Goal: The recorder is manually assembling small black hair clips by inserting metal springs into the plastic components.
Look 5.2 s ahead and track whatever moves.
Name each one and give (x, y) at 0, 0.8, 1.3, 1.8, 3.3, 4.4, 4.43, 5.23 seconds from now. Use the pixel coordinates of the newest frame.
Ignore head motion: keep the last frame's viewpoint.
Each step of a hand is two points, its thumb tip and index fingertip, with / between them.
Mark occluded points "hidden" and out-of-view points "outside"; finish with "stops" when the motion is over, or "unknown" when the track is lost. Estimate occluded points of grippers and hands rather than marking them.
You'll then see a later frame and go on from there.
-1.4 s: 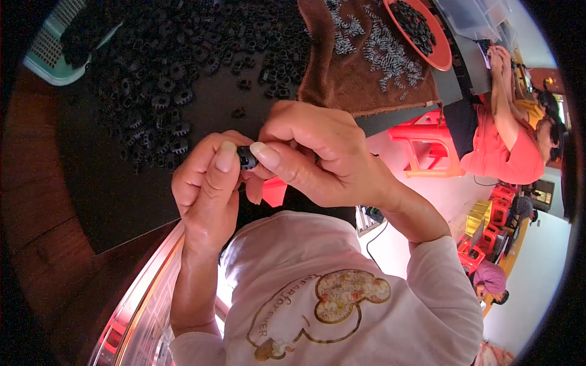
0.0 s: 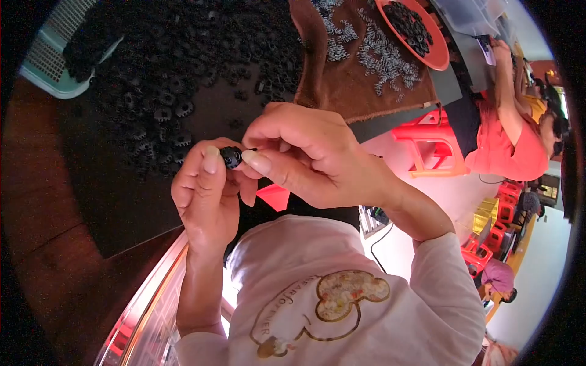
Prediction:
black plastic hair clip half: (241, 95) (241, 95) (240, 97) (239, 99) (245, 152) (235, 160) (236, 160) (234, 155)
left hand: (203, 152)/(237, 152) (209, 158)/(241, 172) (214, 154)/(244, 170) (210, 153)/(241, 170) (197, 151)/(234, 158) stops
right hand: (256, 166)/(262, 149) (263, 92)/(264, 84) (249, 78)/(246, 70) (259, 100)/(254, 88) (264, 159)/(249, 145) (255, 159)/(256, 155) (256, 159)/(257, 155) (255, 154)/(252, 149)

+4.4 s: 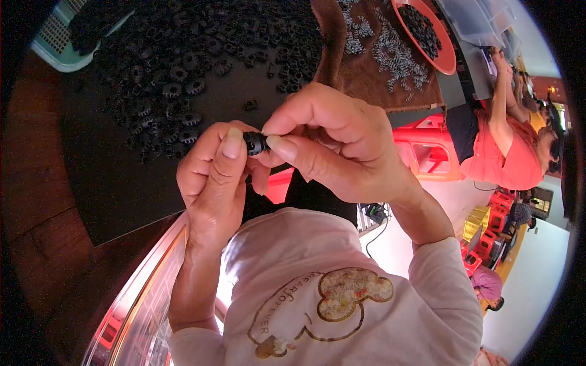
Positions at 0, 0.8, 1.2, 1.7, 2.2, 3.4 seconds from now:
black hair clip half with spring: (254, 144) (252, 140) (253, 141) (252, 137) (252, 134) (235, 132)
black plastic hair clip half: (266, 143) (265, 137) (265, 135) (265, 133) (266, 130) (254, 133)
left hand: (227, 133)/(260, 142) (227, 127)/(259, 140) (229, 136)/(259, 127) (226, 131)/(257, 124) (224, 123)/(257, 135) (207, 121)/(242, 134)

